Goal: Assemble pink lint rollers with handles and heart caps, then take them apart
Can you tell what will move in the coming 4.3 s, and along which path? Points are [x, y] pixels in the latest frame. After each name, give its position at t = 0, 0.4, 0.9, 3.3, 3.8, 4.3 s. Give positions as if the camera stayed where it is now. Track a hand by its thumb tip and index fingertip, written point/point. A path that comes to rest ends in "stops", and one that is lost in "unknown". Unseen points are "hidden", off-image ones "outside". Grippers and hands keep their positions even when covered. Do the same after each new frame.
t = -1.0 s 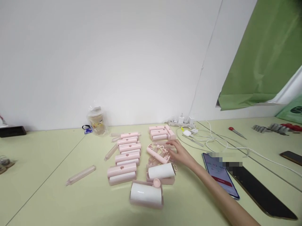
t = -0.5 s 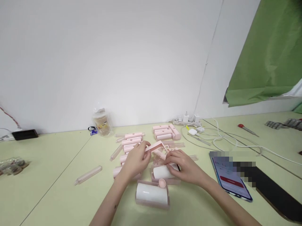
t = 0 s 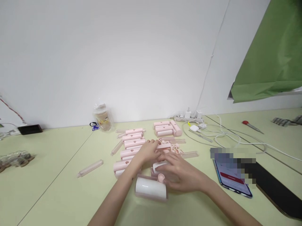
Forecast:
white lint roll: [151, 188] [153, 188] [153, 190] [174, 182] stops
translucent pink roller cover: [151, 196] [153, 196] [154, 197] [148, 203] [127, 194] [154, 199]
round pink end cap: [161, 178] hidden hidden hidden hidden [215, 192]
left hand: [159, 151]/[161, 146] [152, 178]/[154, 167] [141, 202]/[141, 178] [148, 216]/[154, 177] [130, 198]/[110, 175] [146, 210]/[138, 186]
right hand: [165, 177]/[158, 174] [174, 151]/[171, 147] [177, 150]/[174, 147] unknown

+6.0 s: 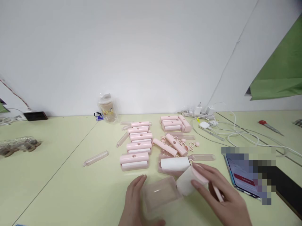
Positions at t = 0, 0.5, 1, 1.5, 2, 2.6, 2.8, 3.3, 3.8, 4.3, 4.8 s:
white lint roll: [190, 180] [165, 163] [148, 150] [160, 160] [159, 160] [161, 160] [160, 169] [176, 163] [211, 143] [203, 149] [182, 165]
pink roller frame: [165, 148] [165, 148] [165, 148] [165, 148] [165, 148] [165, 148] [165, 148] [168, 148] [170, 149] [158, 137] [161, 170]
round pink end cap: [200, 174] [163, 141] hidden hidden hidden hidden hidden hidden hidden hidden hidden
round pink end cap: [218, 193] [197, 174] [180, 159] [167, 176] [167, 176] [171, 177] [164, 193] [175, 185] [205, 153] [199, 161] [191, 182]
left hand: [154, 215]/[146, 180] [172, 149]/[164, 136] [142, 141]/[148, 140] [152, 148]/[161, 152] [152, 149]/[159, 149] [153, 149]/[159, 148] [157, 153]/[164, 152] [173, 143]/[171, 142] [168, 153]/[171, 148] [163, 132]/[164, 134] [164, 156]/[161, 147]
right hand: [196, 182]/[192, 168] [174, 144]/[174, 135] [174, 160]/[171, 159] [166, 177]/[171, 177] [165, 177]/[167, 174] [166, 181]/[162, 162] [157, 200]/[157, 166] [177, 191]/[171, 156] [198, 151]/[208, 134] [194, 162]/[199, 137] [191, 188]/[179, 151]

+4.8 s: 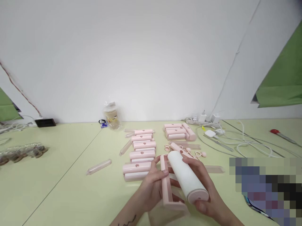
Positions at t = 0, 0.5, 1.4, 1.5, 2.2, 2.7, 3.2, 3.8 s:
white lint roll: [187, 176] [188, 182] [186, 168] [183, 170] [174, 164] [173, 164] [173, 167] [174, 169]
pink roller frame: [166, 181] [171, 192] [183, 183] [186, 186] [174, 177] [176, 174] [179, 176] [179, 179]
round pink end cap: [198, 196] [206, 200] [161, 167] [159, 172] [153, 166] [154, 167] [156, 170] [154, 171]
left hand: [169, 167]/[165, 156] [162, 161]/[163, 166] [176, 179]/[165, 166] [177, 184]/[162, 168] [165, 167]/[165, 158] [168, 167]/[165, 158] [173, 178]/[167, 160] [170, 180]/[167, 162]
right hand: [198, 203]/[184, 161] [207, 213]/[182, 163] [207, 167]/[186, 157] [204, 168]/[184, 162] [187, 177]/[187, 153] [191, 171]/[184, 164] [194, 172]/[188, 167] [191, 177]/[189, 165]

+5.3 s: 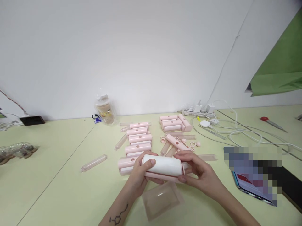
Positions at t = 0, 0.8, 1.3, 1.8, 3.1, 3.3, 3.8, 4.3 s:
white lint roll: [162, 166] [188, 164] [150, 207] [150, 208] [137, 163] stops
white lint roll: hidden [177, 172] [177, 172] [177, 172] [177, 172] [178, 171] [177, 167] [162, 183]
translucent pink roller cover: [162, 200] [163, 199] [148, 209] [146, 211] [137, 166] stops
pink roller frame: [163, 178] [199, 159] [153, 196] [151, 199] [137, 154] stops
assembled pink lint roller: [127, 166] [127, 166] [127, 166] [127, 166] [133, 146] [135, 145] stops
assembled pink lint roller: [138, 149] [138, 149] [138, 149] [138, 149] [136, 137] [139, 136] stops
assembled pink lint roller: [140, 139] [140, 139] [140, 139] [140, 139] [141, 130] stops
assembled pink lint roller: [137, 132] [137, 132] [137, 132] [137, 132] [139, 123] stops
assembled pink lint roller: [139, 126] [139, 126] [139, 126] [139, 126] [141, 118] stops
left hand: [156, 159]/[155, 157] outside/[157, 186] [156, 222]/[148, 182] [154, 218]/[150, 185] [131, 164]/[117, 143] [141, 171]/[135, 149] [178, 180]/[171, 149] [170, 193]/[166, 173]
right hand: [179, 177]/[176, 160] [196, 158]/[193, 144] [156, 209]/[143, 191] [151, 212]/[140, 194] [140, 161]/[136, 146] [174, 169]/[167, 156] [181, 167]/[174, 146] [168, 172]/[166, 172]

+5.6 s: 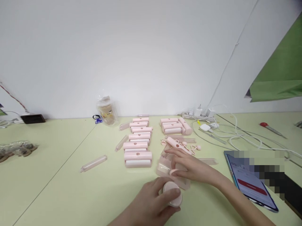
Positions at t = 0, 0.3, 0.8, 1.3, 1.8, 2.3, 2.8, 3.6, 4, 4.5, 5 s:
white lint roll: [171, 197] [171, 197] [172, 196] [170, 193] [191, 176] [221, 143] [209, 145] [193, 163] [188, 155] [187, 185] [165, 160]
pink roller frame: [179, 146] [179, 146] [179, 146] [179, 146] [179, 146] [180, 140] [171, 140] [174, 171] [188, 163] [176, 202] [166, 172]
round pink end cap: [172, 193] [175, 222] [178, 222] [177, 217] [194, 189] [224, 151] [220, 152] [206, 177] [206, 186] [207, 198] [146, 164]
round pink end cap: [174, 172] [166, 163] [161, 167] [159, 166] [168, 157] [178, 148] [187, 138] hidden hidden hidden hidden
left hand: [174, 207]/[180, 191] [172, 221]/[174, 188] [171, 216]/[175, 190] [174, 222]/[174, 184] [181, 195]/[179, 157] [194, 163]/[192, 153] [160, 136]/[165, 132] [188, 201]/[187, 187] [179, 195]/[171, 159] [162, 161]/[168, 156] [157, 159]/[153, 155]
right hand: [173, 172]/[174, 173] [168, 160]/[162, 159] [177, 196]/[157, 163] outside/[163, 157] [188, 198]/[176, 147] [222, 149]/[212, 132] [224, 150]/[200, 135] [210, 184]/[182, 149] [210, 171]/[183, 147] [208, 221]/[172, 171] [177, 167]/[173, 151]

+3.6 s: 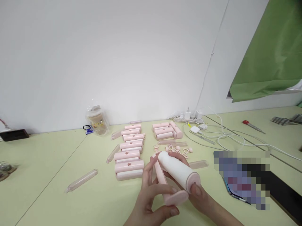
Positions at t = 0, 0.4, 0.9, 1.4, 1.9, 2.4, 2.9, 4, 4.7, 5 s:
white lint roll: [178, 171] [174, 162] [174, 195] [154, 169] [153, 172] [153, 173] [151, 176] [177, 182] [167, 198] [167, 198]
translucent pink roller cover: [171, 188] [171, 188] [171, 188] [171, 188] [171, 188] [171, 188] [171, 188] [181, 203] [169, 203] [169, 205]
pink roller frame: [163, 180] [176, 170] [166, 215] [156, 182] [159, 183] [159, 183] [153, 188] [174, 164] [170, 187] [170, 187]
round pink end cap: [193, 183] [194, 193] [196, 206] [136, 176] [136, 178] [136, 180] [131, 177] hidden hidden hidden
left hand: [178, 212]/[176, 196] [169, 206]/[160, 167] [152, 171]/[159, 164] [147, 169]/[143, 165] [146, 170]/[145, 167] [146, 174]/[145, 169] [141, 169]/[140, 168] [175, 212]/[163, 172] [178, 213]/[166, 183] [176, 213]/[165, 184]
right hand: [196, 191]/[171, 155] [196, 177]/[172, 153] outside/[161, 181] [168, 175]/[163, 158] [173, 176]/[161, 168] [173, 177]/[160, 173] [169, 189]/[166, 173] [173, 173]/[168, 160] [171, 196]/[159, 181] [170, 196]/[160, 184]

